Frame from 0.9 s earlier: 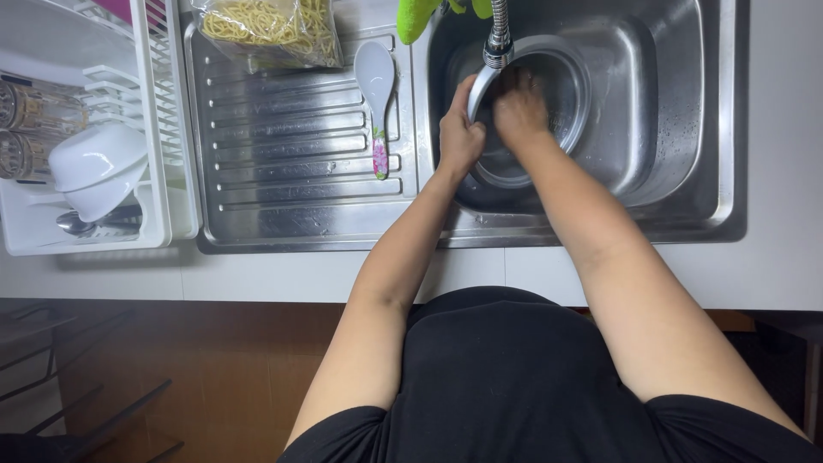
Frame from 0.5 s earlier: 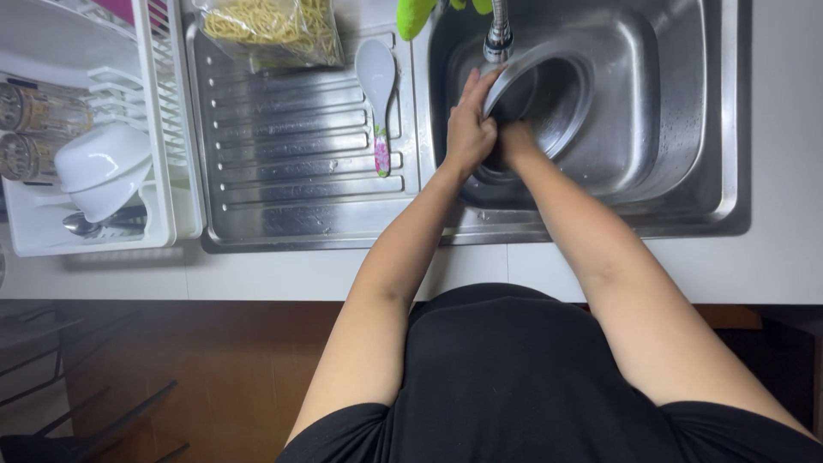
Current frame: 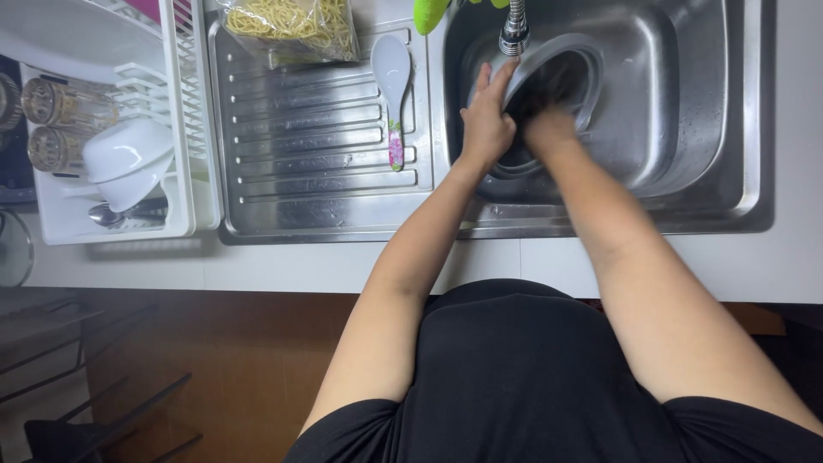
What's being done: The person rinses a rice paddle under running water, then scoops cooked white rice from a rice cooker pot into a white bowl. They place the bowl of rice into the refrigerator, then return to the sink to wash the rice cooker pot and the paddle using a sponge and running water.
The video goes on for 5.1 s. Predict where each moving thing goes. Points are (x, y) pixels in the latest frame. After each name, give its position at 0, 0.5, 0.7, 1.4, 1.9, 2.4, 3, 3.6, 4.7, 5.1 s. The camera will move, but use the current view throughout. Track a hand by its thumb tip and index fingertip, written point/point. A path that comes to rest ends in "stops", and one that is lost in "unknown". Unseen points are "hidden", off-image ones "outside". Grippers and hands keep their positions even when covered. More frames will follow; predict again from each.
yellow and green sponge: hidden hidden (546, 105) (534, 91) (524, 79) (557, 41) (557, 109) (515, 126) hidden hidden
left hand: (499, 114)/(517, 55) (500, 113)/(519, 59) (498, 112)/(518, 58) (516, 71)/(504, 53) (493, 110)/(502, 53) (495, 115)/(499, 58) (491, 108)/(510, 57) (477, 112)/(496, 58) (498, 117)/(535, 64) (542, 94)/(534, 60)
right hand: (526, 119)/(525, 98) (505, 156)/(502, 148) (537, 138)/(536, 125) (506, 91)/(509, 73) (540, 55)/(547, 47) (537, 70)/(556, 28) (523, 123)/(525, 88) (516, 114)/(520, 97) (505, 140)/(514, 95) (532, 78)/(499, 73)

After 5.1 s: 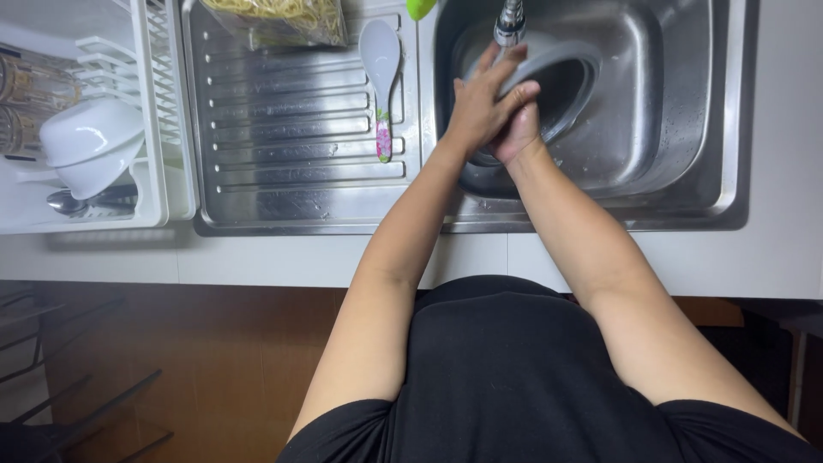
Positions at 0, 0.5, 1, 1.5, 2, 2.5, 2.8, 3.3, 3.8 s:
gray metal rice cooker pot: (532, 103) (529, 99) (506, 66) (528, 98) (539, 74) (553, 84) (557, 91) (537, 72) (540, 69)
yellow and green sponge: hidden (520, 99) (540, 66) (567, 62) (595, 59) (614, 51) (597, 56) (611, 69) (628, 85)
left hand: (530, 87)/(523, 52) (494, 96)/(501, 54) (474, 89)/(468, 36) (481, 101)/(465, 70) (486, 71)/(465, 49) (499, 102)/(489, 58) (527, 113)/(524, 67) (524, 97)/(523, 86) (570, 109)/(564, 94)
right hand: (520, 70)/(487, 64) (529, 52)/(516, 62) (528, 52)/(534, 38) (484, 20)/(494, 52) (572, 73)/(587, 44) (604, 60)/(614, 47) (585, 70)/(601, 45) (599, 64)/(609, 61) (659, 82)/(641, 65)

